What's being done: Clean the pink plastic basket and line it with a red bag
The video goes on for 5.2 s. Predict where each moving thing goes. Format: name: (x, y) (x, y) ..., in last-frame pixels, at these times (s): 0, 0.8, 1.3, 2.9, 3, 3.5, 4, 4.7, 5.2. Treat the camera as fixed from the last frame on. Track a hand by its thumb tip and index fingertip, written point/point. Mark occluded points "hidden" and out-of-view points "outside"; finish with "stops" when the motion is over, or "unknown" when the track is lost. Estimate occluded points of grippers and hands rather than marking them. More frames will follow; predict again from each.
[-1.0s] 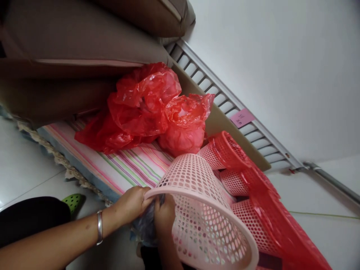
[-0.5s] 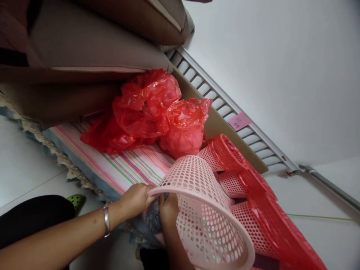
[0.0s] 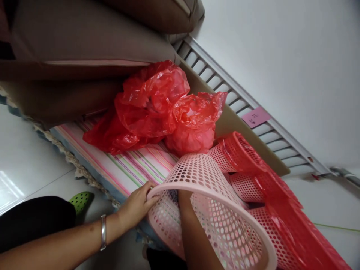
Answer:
pink perforated plastic basket: (209, 211) (212, 222) (216, 212) (212, 211) (212, 214) (217, 223) (212, 214) (215, 228) (212, 211)
blue-gray cleaning cloth: (175, 197) (155, 226) (179, 196) (172, 203) (167, 211) (163, 222) (177, 197) (155, 241) (174, 193)
left hand: (161, 198)/(159, 196) (161, 204)/(162, 209) (163, 197)/(162, 204) (160, 199)/(162, 204) (160, 199)/(163, 203) (162, 202)/(162, 204) (161, 209)/(158, 213) (163, 210)/(158, 222) (159, 194)/(153, 202)
right hand: (178, 182)/(180, 180) (165, 210)/(171, 199) (182, 174)/(186, 172) (180, 182)/(181, 182) (176, 191)/(178, 190) (172, 198)/(175, 194) (183, 179)/(186, 178) (166, 221)/(169, 214) (179, 174)/(182, 172)

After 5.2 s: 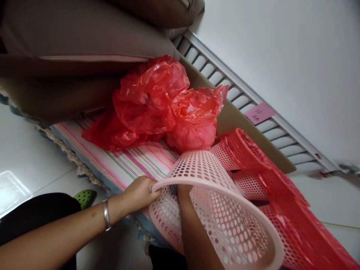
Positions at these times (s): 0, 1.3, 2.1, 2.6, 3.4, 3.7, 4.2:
pink perforated plastic basket: (211, 208) (210, 206) (213, 222) (212, 211) (207, 221) (209, 215) (210, 210)
blue-gray cleaning cloth: (174, 191) (175, 191) (151, 238) (149, 239) (146, 240) (166, 201) (175, 189)
left hand: (157, 191)/(151, 199) (157, 189)/(156, 196) (162, 204)/(157, 215) (162, 192)/(156, 200) (159, 199)/(152, 214) (161, 196)/(156, 207) (158, 189)/(156, 198)
right hand: (179, 172)/(182, 170) (179, 174)/(182, 172) (163, 216)/(165, 212) unknown

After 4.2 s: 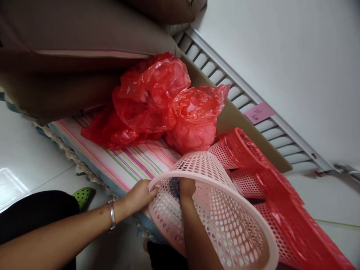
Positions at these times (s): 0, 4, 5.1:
blue-gray cleaning cloth: (175, 187) (174, 198) (179, 199)
left hand: (158, 188)/(156, 197) (156, 204)/(155, 213) (157, 203)/(157, 209)
right hand: (183, 172)/(186, 172) (184, 182)/(180, 183) (181, 183)/(184, 180)

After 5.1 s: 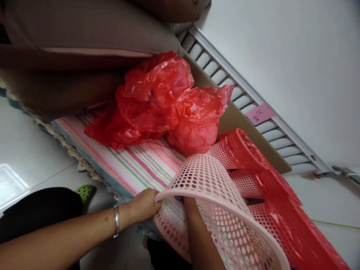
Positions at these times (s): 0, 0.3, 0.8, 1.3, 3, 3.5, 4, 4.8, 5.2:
pink perforated plastic basket: (215, 211) (212, 218) (217, 220) (215, 215) hidden outside outside outside hidden
blue-gray cleaning cloth: (180, 197) (162, 218) (173, 210) (182, 196) hidden hidden outside hidden outside
right hand: (182, 182)/(185, 179) (173, 197)/(176, 195) (181, 188)/(184, 186) (180, 189)/(184, 187) unknown

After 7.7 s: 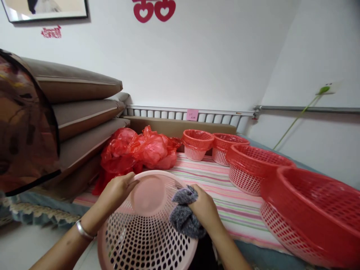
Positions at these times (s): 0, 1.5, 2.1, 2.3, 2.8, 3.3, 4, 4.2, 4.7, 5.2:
pink perforated plastic basket: (147, 221) (155, 221) (153, 222) (150, 223) (144, 218) (153, 221) (157, 217) stops
blue-gray cleaning cloth: (185, 214) (174, 201) (182, 206) (174, 197) (184, 230) (181, 200) (181, 201) (173, 186) (191, 212) (181, 186)
left hand: (139, 181)/(134, 187) (162, 187)/(159, 189) (156, 181)/(151, 183) (163, 178)/(159, 178) (144, 169)/(142, 172) (156, 175)/(155, 179) (155, 178)/(157, 180) (158, 172)/(159, 176) (146, 174)/(148, 175) unknown
right hand: (188, 197)/(185, 192) (186, 194)/(176, 185) (187, 191)/(178, 184) (177, 183)/(174, 179) (187, 208)/(187, 200) (183, 186)/(180, 179) (185, 189)/(177, 179) (180, 177)/(174, 169) (195, 198)/(194, 190) (184, 175)/(181, 170)

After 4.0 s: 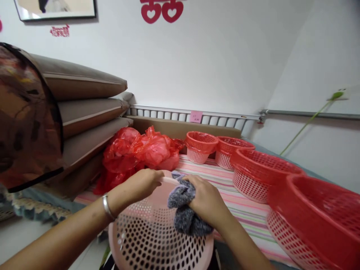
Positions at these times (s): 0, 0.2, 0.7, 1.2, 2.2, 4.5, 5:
pink perforated plastic basket: (160, 224) (162, 222) (160, 218) (160, 220) (162, 224) (175, 219) (180, 215)
blue-gray cleaning cloth: (186, 208) (177, 191) (195, 219) (185, 191) (188, 204) (200, 211) (151, 221)
left hand: (159, 182)/(161, 184) (162, 175)/(163, 179) (149, 177)/(151, 178) unknown
right hand: (190, 195)/(181, 184) (184, 181)/(179, 173) (199, 204)/(199, 195) (189, 180)/(186, 174) (194, 195)/(190, 184) (200, 196)/(206, 189) (155, 232)/(147, 211)

